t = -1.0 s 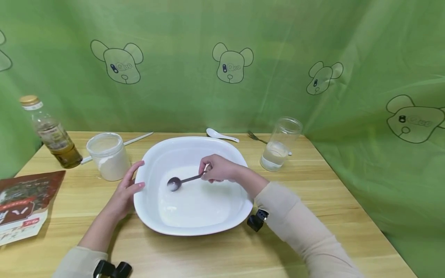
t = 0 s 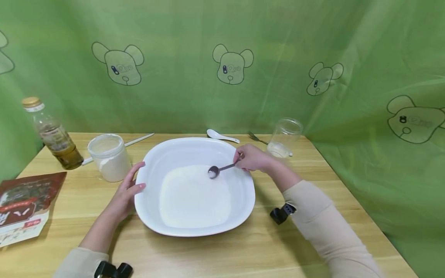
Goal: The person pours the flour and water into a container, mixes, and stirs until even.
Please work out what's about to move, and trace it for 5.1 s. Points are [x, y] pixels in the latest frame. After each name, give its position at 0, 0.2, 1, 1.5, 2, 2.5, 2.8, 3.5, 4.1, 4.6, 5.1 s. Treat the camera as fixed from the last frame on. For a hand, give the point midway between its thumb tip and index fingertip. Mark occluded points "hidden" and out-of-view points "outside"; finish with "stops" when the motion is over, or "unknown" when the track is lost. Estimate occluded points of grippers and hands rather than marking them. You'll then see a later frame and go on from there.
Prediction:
long-handled dark brown spoon: [225, 168] [210, 164] [203, 203] [230, 172] [192, 182] [215, 207] [234, 185] [192, 172] [209, 208] [228, 175] [193, 173]
right hand: [246, 165] [232, 164] [229, 193] [251, 169] [217, 179] [241, 193] [257, 175] [215, 172] [236, 196] [251, 171] [217, 172]

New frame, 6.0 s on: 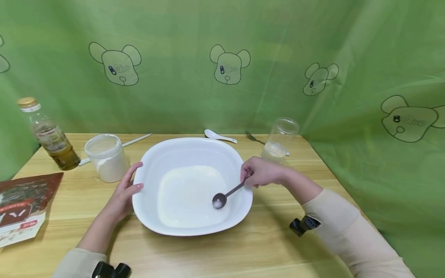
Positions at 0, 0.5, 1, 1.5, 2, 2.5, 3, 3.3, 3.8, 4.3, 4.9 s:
long-handled dark brown spoon: [232, 192] [208, 171] [185, 198] [220, 205] [223, 170] [184, 185] [218, 200] [232, 180] [203, 170] [197, 201] [223, 175]
right hand: [255, 183] [231, 169] [213, 190] [246, 192] [245, 167] [211, 182] [243, 189] [255, 173] [227, 169] [226, 191] [246, 172]

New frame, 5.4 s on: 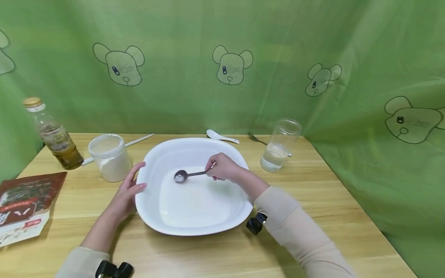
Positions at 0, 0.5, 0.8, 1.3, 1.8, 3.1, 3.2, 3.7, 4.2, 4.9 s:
long-handled dark brown spoon: [194, 174] [189, 206] [212, 208] [228, 178] [194, 186] [223, 173] [221, 171] [189, 192] [223, 203] [224, 171]
right hand: [220, 173] [216, 197] [240, 196] [251, 172] [222, 181] [245, 165] [242, 164] [217, 185] [248, 189] [246, 164]

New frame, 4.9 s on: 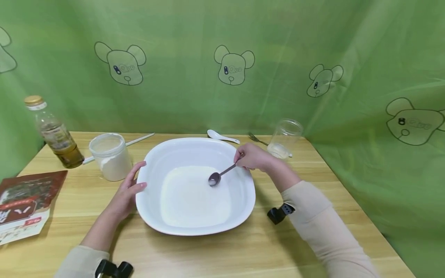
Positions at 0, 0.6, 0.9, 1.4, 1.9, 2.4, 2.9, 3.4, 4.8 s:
long-handled dark brown spoon: [225, 171] [196, 189] [218, 189] [205, 172] [191, 195] [226, 182] [201, 183] [223, 179] [207, 185]
right hand: [247, 165] [224, 181] [243, 180] [229, 170] [219, 188] [249, 176] [227, 179] [246, 175] [233, 180]

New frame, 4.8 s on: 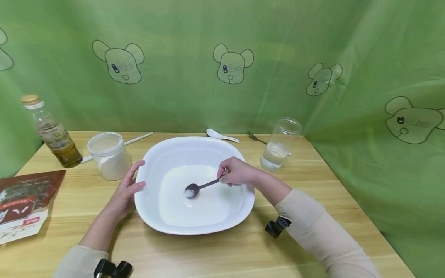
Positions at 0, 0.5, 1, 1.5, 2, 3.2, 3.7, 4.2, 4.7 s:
long-handled dark brown spoon: [206, 185] [231, 179] [206, 169] [188, 198] [228, 197] [182, 186] [209, 206] [229, 182] [198, 175]
right hand: [232, 179] [253, 174] [230, 168] [215, 191] [252, 185] [209, 182] [236, 194] [253, 176] [223, 173]

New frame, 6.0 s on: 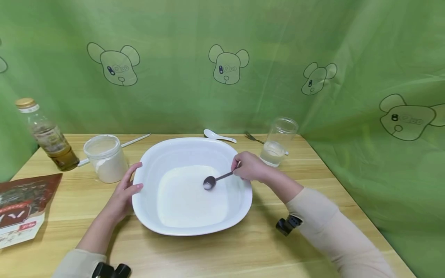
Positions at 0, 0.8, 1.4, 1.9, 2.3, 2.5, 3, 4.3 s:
long-handled dark brown spoon: [222, 177] [194, 208] [219, 181] [190, 185] [201, 196] [215, 180] [187, 182] [203, 195]
right hand: [244, 173] [221, 197] [243, 175] [217, 181] [227, 189] [237, 177] [214, 180] [231, 189]

